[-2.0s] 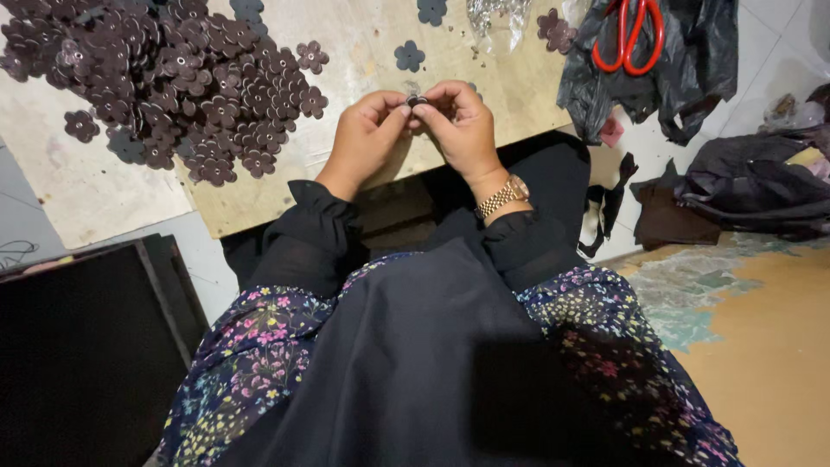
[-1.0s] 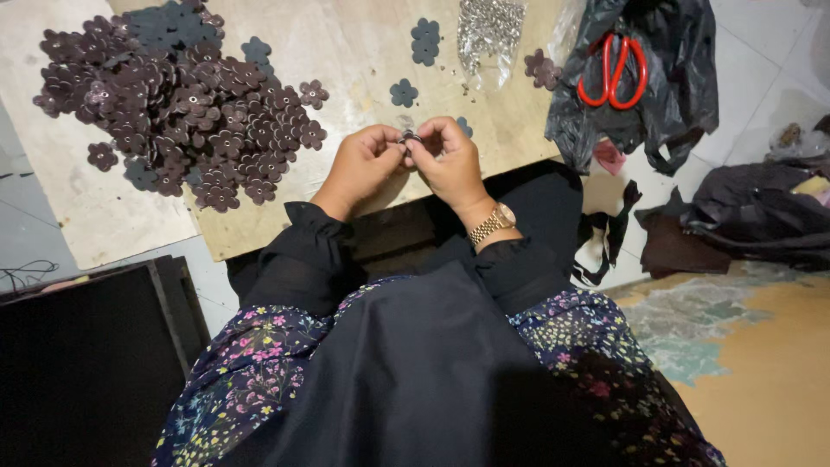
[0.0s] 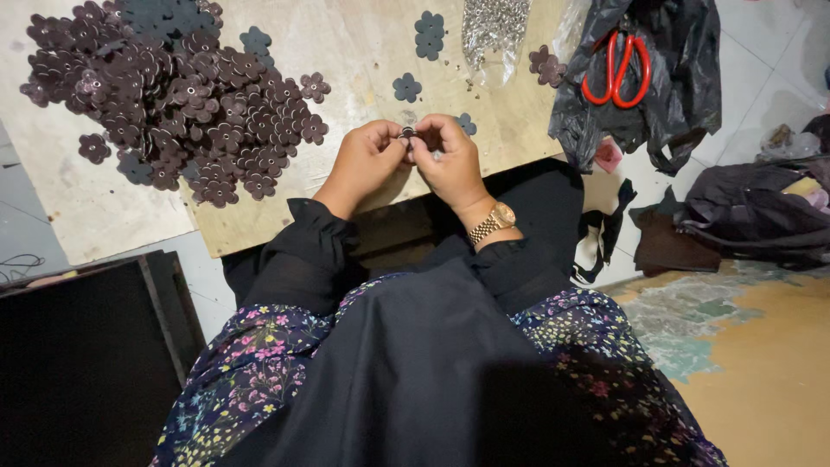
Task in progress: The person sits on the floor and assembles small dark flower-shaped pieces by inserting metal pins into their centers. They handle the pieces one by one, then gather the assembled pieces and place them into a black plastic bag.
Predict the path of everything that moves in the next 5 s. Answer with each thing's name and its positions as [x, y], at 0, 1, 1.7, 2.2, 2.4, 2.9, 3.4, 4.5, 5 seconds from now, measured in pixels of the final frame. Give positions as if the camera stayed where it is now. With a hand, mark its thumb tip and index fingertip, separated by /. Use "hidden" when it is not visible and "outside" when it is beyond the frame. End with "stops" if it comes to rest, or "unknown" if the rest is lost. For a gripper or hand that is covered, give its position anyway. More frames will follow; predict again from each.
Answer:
dark leather flower piece: [407, 87] [407, 87] [407, 87] [407, 87] [414, 86] [397, 110] [412, 116] hidden hidden
left hand: [404, 141]/[410, 142] [400, 141]/[401, 133] [267, 129]/[265, 115] [407, 108]/[403, 83] [418, 100]/[414, 88] [384, 108]/[392, 108] [407, 122]/[414, 124] [308, 128]/[307, 121] [436, 134]/[430, 121]
right hand: [415, 141]/[422, 128] [497, 73]/[495, 62] [482, 67]/[485, 61] [480, 70]/[484, 60] [486, 69]/[490, 65] [476, 94]/[481, 89] [419, 131]/[417, 122] [482, 97]/[489, 94] [491, 89]/[495, 90]

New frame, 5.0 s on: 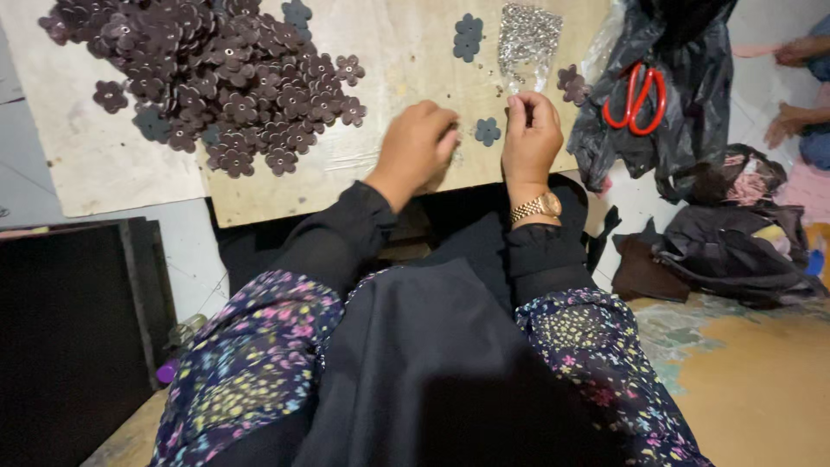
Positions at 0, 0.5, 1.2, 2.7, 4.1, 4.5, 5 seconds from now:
dark leather flower piece: [488, 131] [482, 127] [463, 132] [436, 118] [428, 126] [431, 120] [432, 128]
left hand: [457, 134]/[453, 121] [481, 138]/[476, 117] [463, 142]/[457, 125] [428, 128]/[429, 121] [419, 131]/[422, 124] [422, 130]/[422, 113] [421, 126]/[418, 111]
right hand: [513, 100]/[517, 101] [511, 104]/[513, 98] [473, 130]/[471, 122] [439, 131]/[439, 124] [436, 136]/[433, 126] [436, 139]/[437, 132] [440, 136]/[441, 132]

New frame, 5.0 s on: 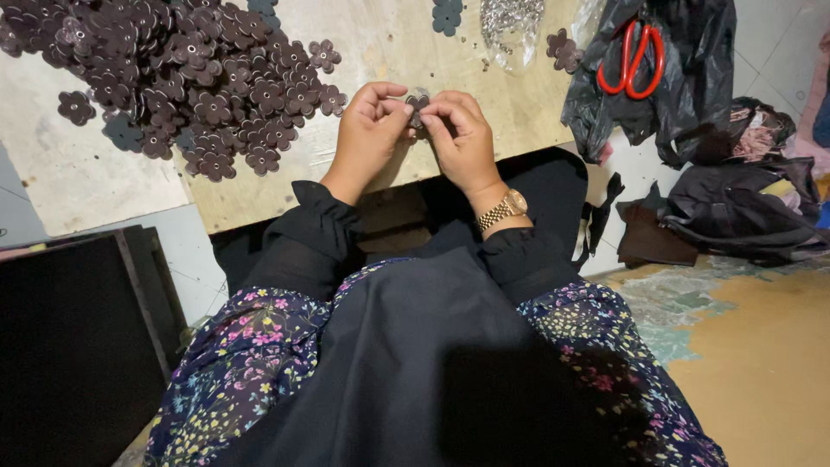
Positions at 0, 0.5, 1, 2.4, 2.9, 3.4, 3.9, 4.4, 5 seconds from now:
dark leather flower piece: [418, 110] [418, 104] [419, 105] [415, 104] [414, 101] [408, 101] [380, 97] hidden hidden
dark leather flower piece: [446, 21] [446, 21] [446, 21] [446, 21] [446, 21] [446, 21] [446, 21] [446, 21] [422, 54]
left hand: [407, 109]/[403, 93] [411, 112]/[411, 99] [411, 115]/[411, 101] [404, 108]/[397, 81] [402, 105]/[395, 81] [400, 102]/[394, 82] [374, 102]/[376, 94] [415, 65]/[407, 34] [408, 61]/[415, 52]
right hand: [427, 118]/[428, 113] [425, 117]/[426, 113] [426, 120]/[426, 112] [417, 122]/[433, 103] [418, 117]/[427, 101] [468, 96]/[467, 89] [511, 52]/[516, 46] [509, 47]/[520, 50] [503, 52]/[508, 48]

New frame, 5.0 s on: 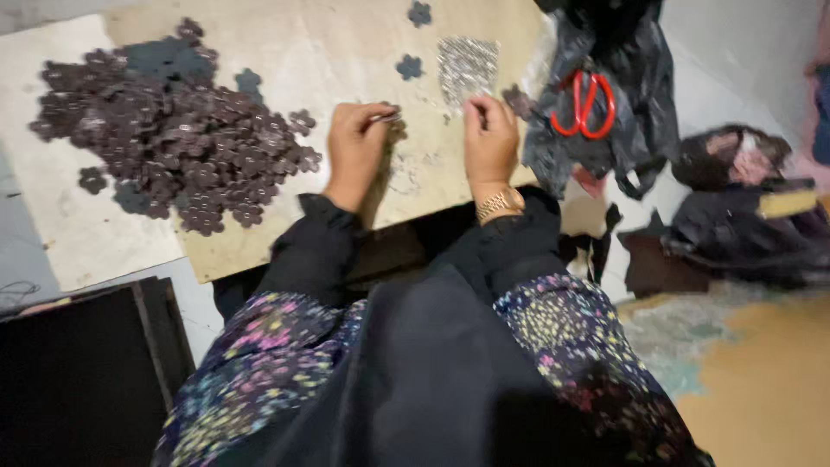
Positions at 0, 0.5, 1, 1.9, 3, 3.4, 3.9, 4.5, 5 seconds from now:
dark leather flower piece: [390, 114] [376, 146] [375, 150] [381, 151] [388, 138] stops
small bunch of brown flower pieces: [517, 100] [517, 100] [517, 100] [517, 100] [521, 95] [558, 79] [615, 64] [730, 74] [625, 206]
left hand: [383, 119]/[388, 112] [375, 154]/[368, 134] [374, 157]/[381, 153] [382, 158]/[389, 156] [383, 144]/[382, 141] [384, 143]/[383, 138] [383, 143]/[381, 138] [380, 143]/[377, 140] [377, 141]/[374, 137]
right hand: [469, 106]/[473, 102] [413, 148]/[416, 141] [392, 156]/[386, 148] [394, 160]/[392, 155] [522, 105]/[524, 89] [555, 78]/[564, 70] [609, 70]/[617, 62] [726, 71]/[730, 75] [643, 178]/[625, 183]

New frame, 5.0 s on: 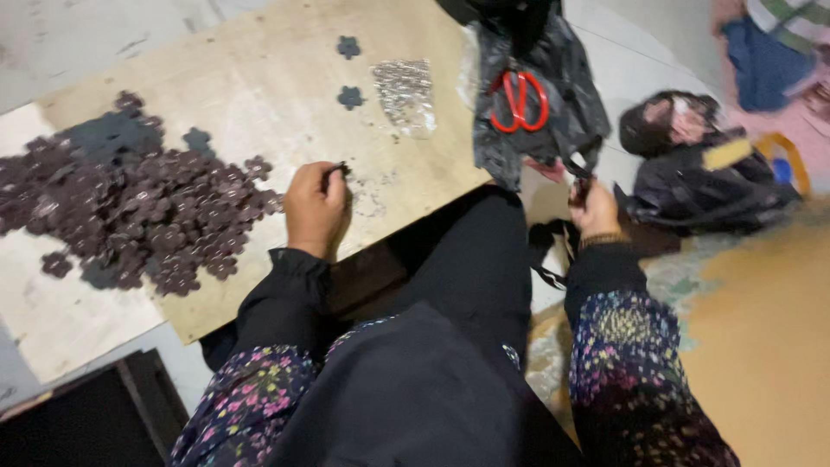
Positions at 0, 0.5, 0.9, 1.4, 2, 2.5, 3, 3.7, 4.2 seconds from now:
dark leather flower piece: [341, 170] [338, 153] [332, 152] [328, 153] [322, 155] [319, 157] [320, 159] hidden hidden
dark leather flower piece: [350, 97] [350, 97] [350, 97] [350, 97] [350, 97] [350, 97] [350, 97] [350, 97] [355, 126]
small bunch of brown flower pieces: [580, 185] [620, 183] [446, 175] hidden hidden hidden hidden hidden hidden
left hand: [335, 172]/[331, 168] [336, 158]/[327, 151] [332, 158]/[325, 153] [325, 159]/[318, 153] [319, 160]/[313, 154] [311, 160]/[309, 153] [317, 166]/[316, 156] [204, 199]/[172, 186] [363, 144]/[360, 129]
right hand: [590, 157]/[575, 165] [620, 172]/[623, 166] [446, 177]/[448, 167] [509, 249]/[504, 251] [595, 180]/[604, 178] [508, 247]/[516, 243] [410, 136]/[404, 122] [363, 134]/[352, 117] [414, 139]/[402, 128]

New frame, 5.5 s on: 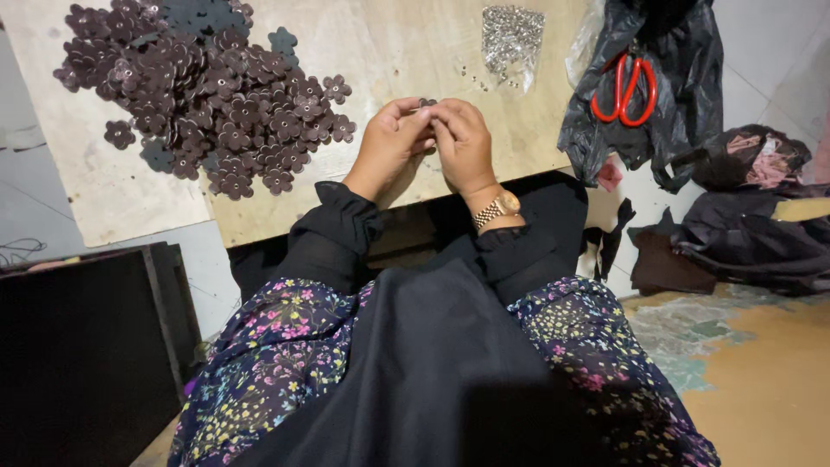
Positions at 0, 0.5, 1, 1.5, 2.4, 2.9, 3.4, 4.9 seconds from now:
dark leather flower piece: hidden hidden hidden hidden hidden hidden [434, 31] [432, 109]
left hand: [420, 115]/[423, 107] [425, 111]/[428, 111] [421, 113]/[428, 112] [428, 120]/[434, 114] [377, 79]/[369, 64] [459, 2]/[462, 0] [426, 42]/[425, 41] [409, 116]/[416, 117]
right hand: [436, 119]/[432, 111] [438, 116]/[435, 112] [436, 117]/[436, 114] [443, 115]/[446, 109] [465, 85]/[469, 83] [468, 82]/[471, 81] [471, 81]/[476, 78] [424, 124]/[429, 117]

